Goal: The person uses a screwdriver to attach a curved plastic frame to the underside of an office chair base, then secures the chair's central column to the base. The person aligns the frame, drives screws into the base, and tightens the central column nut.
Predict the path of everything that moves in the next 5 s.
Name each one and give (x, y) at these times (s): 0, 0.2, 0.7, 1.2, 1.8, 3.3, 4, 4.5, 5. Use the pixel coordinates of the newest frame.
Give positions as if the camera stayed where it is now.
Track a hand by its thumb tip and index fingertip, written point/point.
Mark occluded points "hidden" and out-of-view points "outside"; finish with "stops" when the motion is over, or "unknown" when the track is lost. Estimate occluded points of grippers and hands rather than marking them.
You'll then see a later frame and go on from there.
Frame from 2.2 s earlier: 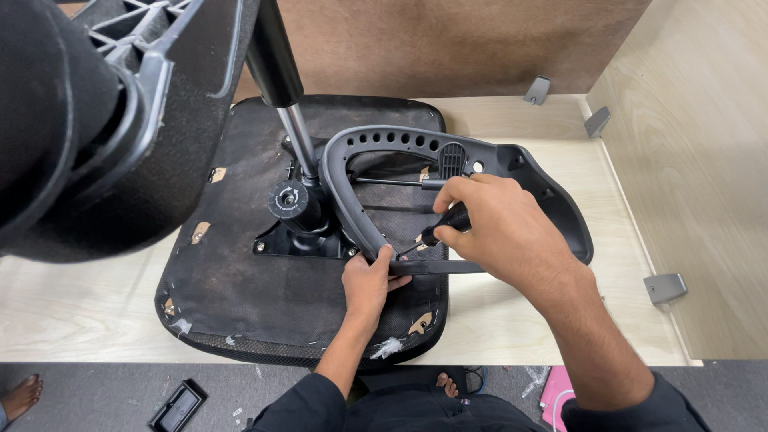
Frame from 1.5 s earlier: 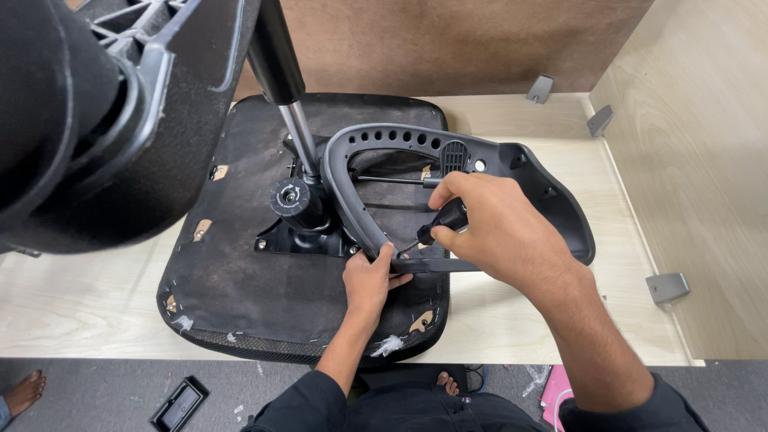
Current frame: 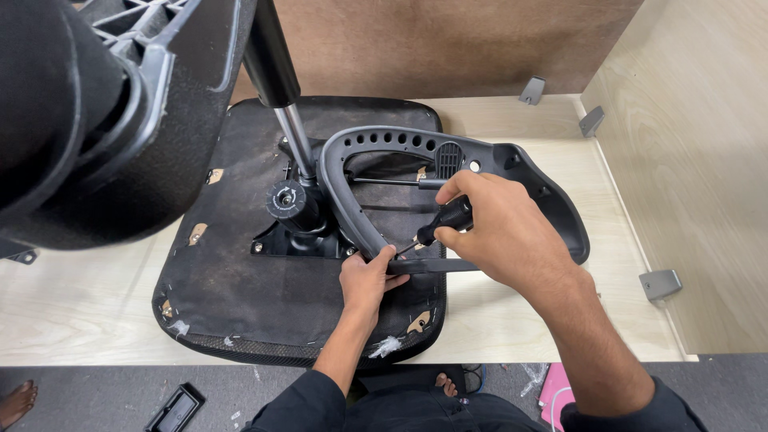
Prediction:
right hand: (438, 236)/(446, 203) (436, 234)/(457, 204) (437, 232)/(454, 209) (436, 222)/(462, 212) (449, 221)/(478, 218) (440, 239)/(435, 210) (456, 240)/(447, 212) (441, 229)/(453, 204) (456, 218)/(483, 218)

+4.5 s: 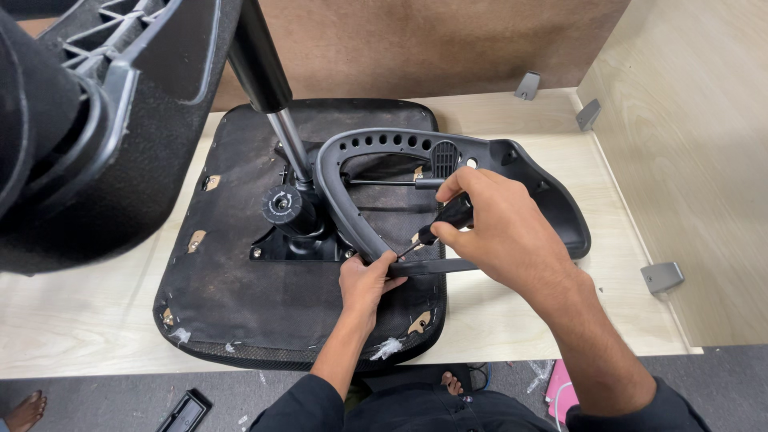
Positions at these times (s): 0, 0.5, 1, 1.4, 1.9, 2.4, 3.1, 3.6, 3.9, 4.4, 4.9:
black-handled screwdriver: (439, 224) (444, 233) (441, 230) (454, 188) (488, 253) (483, 241) (488, 251) (505, 248) (508, 228) (589, 281) (591, 281)
left hand: (393, 252)/(392, 257) (392, 252)/(392, 257) (393, 253)/(393, 258) (393, 252)/(394, 256) (392, 248)/(392, 252) (381, 245)/(392, 257) (381, 246)/(391, 258) (382, 245)/(394, 252) (377, 242)/(388, 249) (379, 242)/(388, 252) (383, 238)/(389, 248)
right hand: (436, 229)/(447, 203) (451, 217)/(478, 217) (453, 238)/(442, 211) (462, 155)/(476, 129) (398, 240)/(399, 240) (395, 257)/(406, 247) (397, 256)/(417, 245) (411, 236)/(432, 231) (491, 235)/(506, 239) (573, 280)/(584, 280) (577, 280)/(582, 280)

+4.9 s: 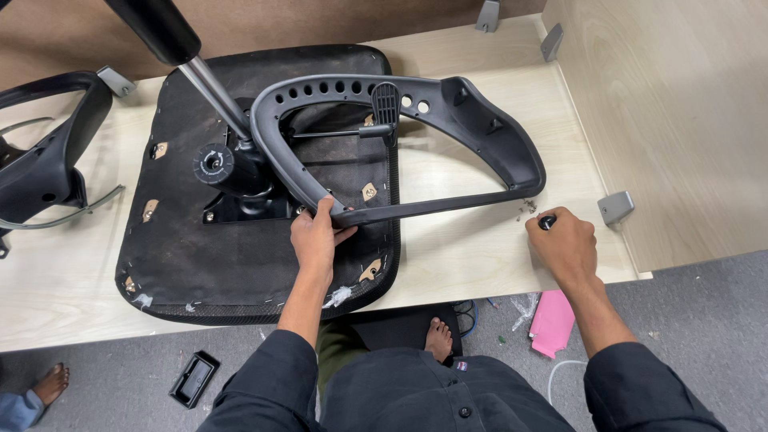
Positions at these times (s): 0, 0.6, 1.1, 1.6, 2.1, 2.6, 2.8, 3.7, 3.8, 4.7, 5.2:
black-handled screwdriver: (547, 223) (485, 262) (488, 226) (516, 204) (488, 197) (451, 204) (440, 201) (479, 231) (457, 232) (406, 261) (403, 266)
black plastic armrest frame with holes: (396, 149) (403, 147) (404, 120) (414, 141) (373, 126) (342, 79) (416, 77) (432, 102) (398, 116) (342, 152) (338, 164)
curved grey trim strip: hidden hidden hidden hidden hidden hidden hidden (501, 82) (463, 97) (402, 139) (398, 153)
left hand: (326, 196)/(338, 206) (348, 194)/(355, 207) (337, 192)/(361, 194) (258, 197)/(300, 195) (265, 245)/(269, 211) (317, 234)/(297, 181) (362, 235)/(345, 187) (409, 211)/(428, 169) (387, 216)/(406, 175) (360, 213)/(356, 201) (377, 209)/(365, 197)
right hand: (533, 223)/(540, 222) (457, 182)/(456, 203) (477, 154)/(480, 164) (510, 139)/(500, 145) (461, 129)/(459, 137) (408, 131)/(417, 126) (436, 104)/(408, 123) (511, 109)/(475, 138) (471, 118)/(444, 153) (397, 178)/(387, 198) (396, 180)/(387, 198)

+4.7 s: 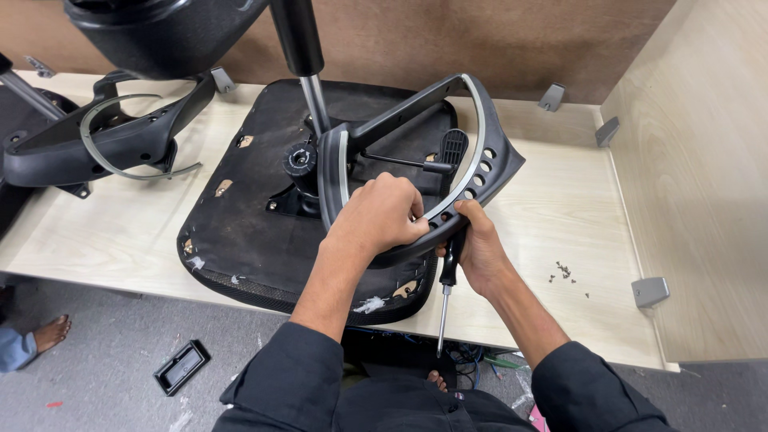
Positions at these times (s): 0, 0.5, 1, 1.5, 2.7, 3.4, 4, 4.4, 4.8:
black-handled screwdriver: (449, 276) (444, 279) (445, 275) (412, 288) (393, 346) (255, 308) (169, 256) (157, 235) (155, 220)
black plastic armrest frame with holes: (418, 168) (411, 177) (410, 172) (415, 173) (323, 218) (146, 214) (81, 177) (60, 149) (95, 139)
curved grey trim strip: (472, 168) (465, 179) (464, 171) (460, 102) (167, 290) outside outside outside outside
left hand: (421, 221)/(418, 212) (436, 221)/(426, 211) (448, 200)/(433, 201) (442, 137)/(430, 141) (242, 293)/(219, 278) (65, 265)/(61, 267) outside/(3, 203) outside (20, 123)/(29, 128)
right hand: (458, 200)/(444, 217) (457, 202)/(443, 217) (456, 199)/(441, 217) (464, 206)/(453, 198) (389, 310)/(375, 276) (218, 270)/(227, 249) (130, 203)/(147, 206) (123, 189)/(135, 185) (117, 180)/(132, 176)

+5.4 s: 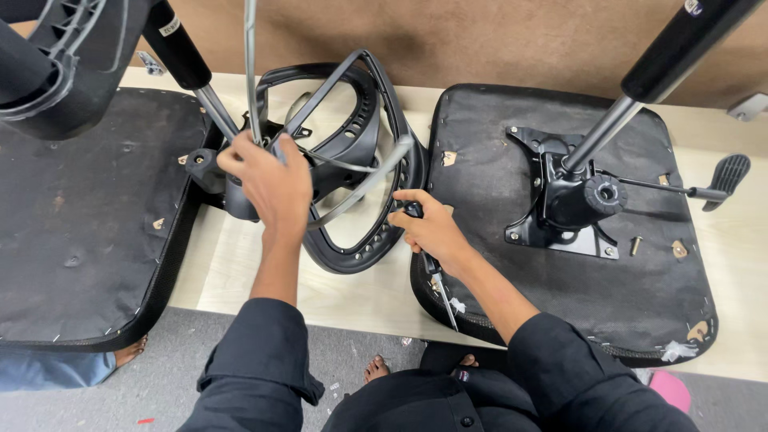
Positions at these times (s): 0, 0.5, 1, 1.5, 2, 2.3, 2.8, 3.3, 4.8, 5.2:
black-handled screwdriver: (431, 264) (447, 261) (467, 266) (596, 280) (748, 282) outside outside outside (746, 192) (738, 189)
black plastic armrest frame with holes: (352, 166) (336, 156) (587, 140) stops
curved grey trim strip: (257, 138) (302, 119) (314, 131) (547, 128) stops
left hand: (290, 139)/(255, 135) (305, 155)/(284, 139) (374, 150)/(341, 110) (552, 230)/(554, 223) (626, 235)/(615, 217) (622, 240)/(611, 220) (651, 242)/(638, 227) (657, 260)/(648, 255) (647, 235)/(637, 221) (645, 231)/(636, 221)
right hand: (391, 219)/(394, 199) (417, 206)/(418, 195) (446, 206)/(451, 197) (589, 213)/(591, 206) (747, 211)/(747, 209) outside outside outside outside/(763, 169) (761, 149)/(747, 168)

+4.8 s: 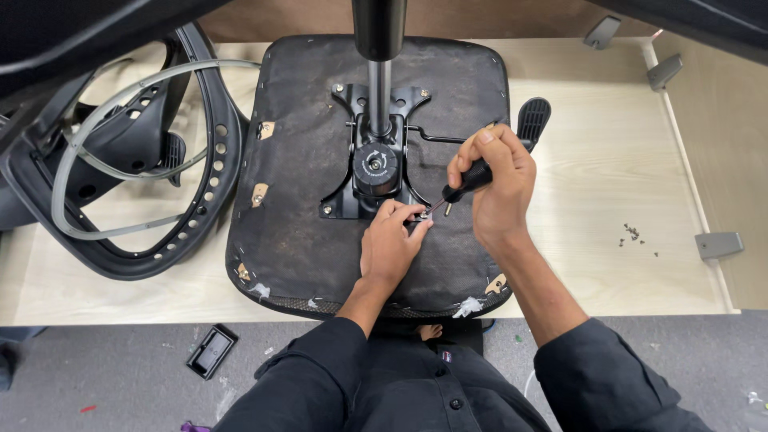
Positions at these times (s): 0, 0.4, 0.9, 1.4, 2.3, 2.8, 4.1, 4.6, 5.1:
black-handled screwdriver: (463, 185) (454, 182) (447, 181) (443, 178) (436, 176) (440, 176) (430, 173) (430, 173) (437, 175)
right hand: (487, 135)/(478, 158) (472, 135)/(463, 157) (466, 140)/(454, 162) (450, 136)/(439, 160) (443, 147)/(445, 141) (458, 146)/(453, 146) (447, 145)/(439, 145) (445, 142)/(438, 146) (451, 140)/(449, 141)

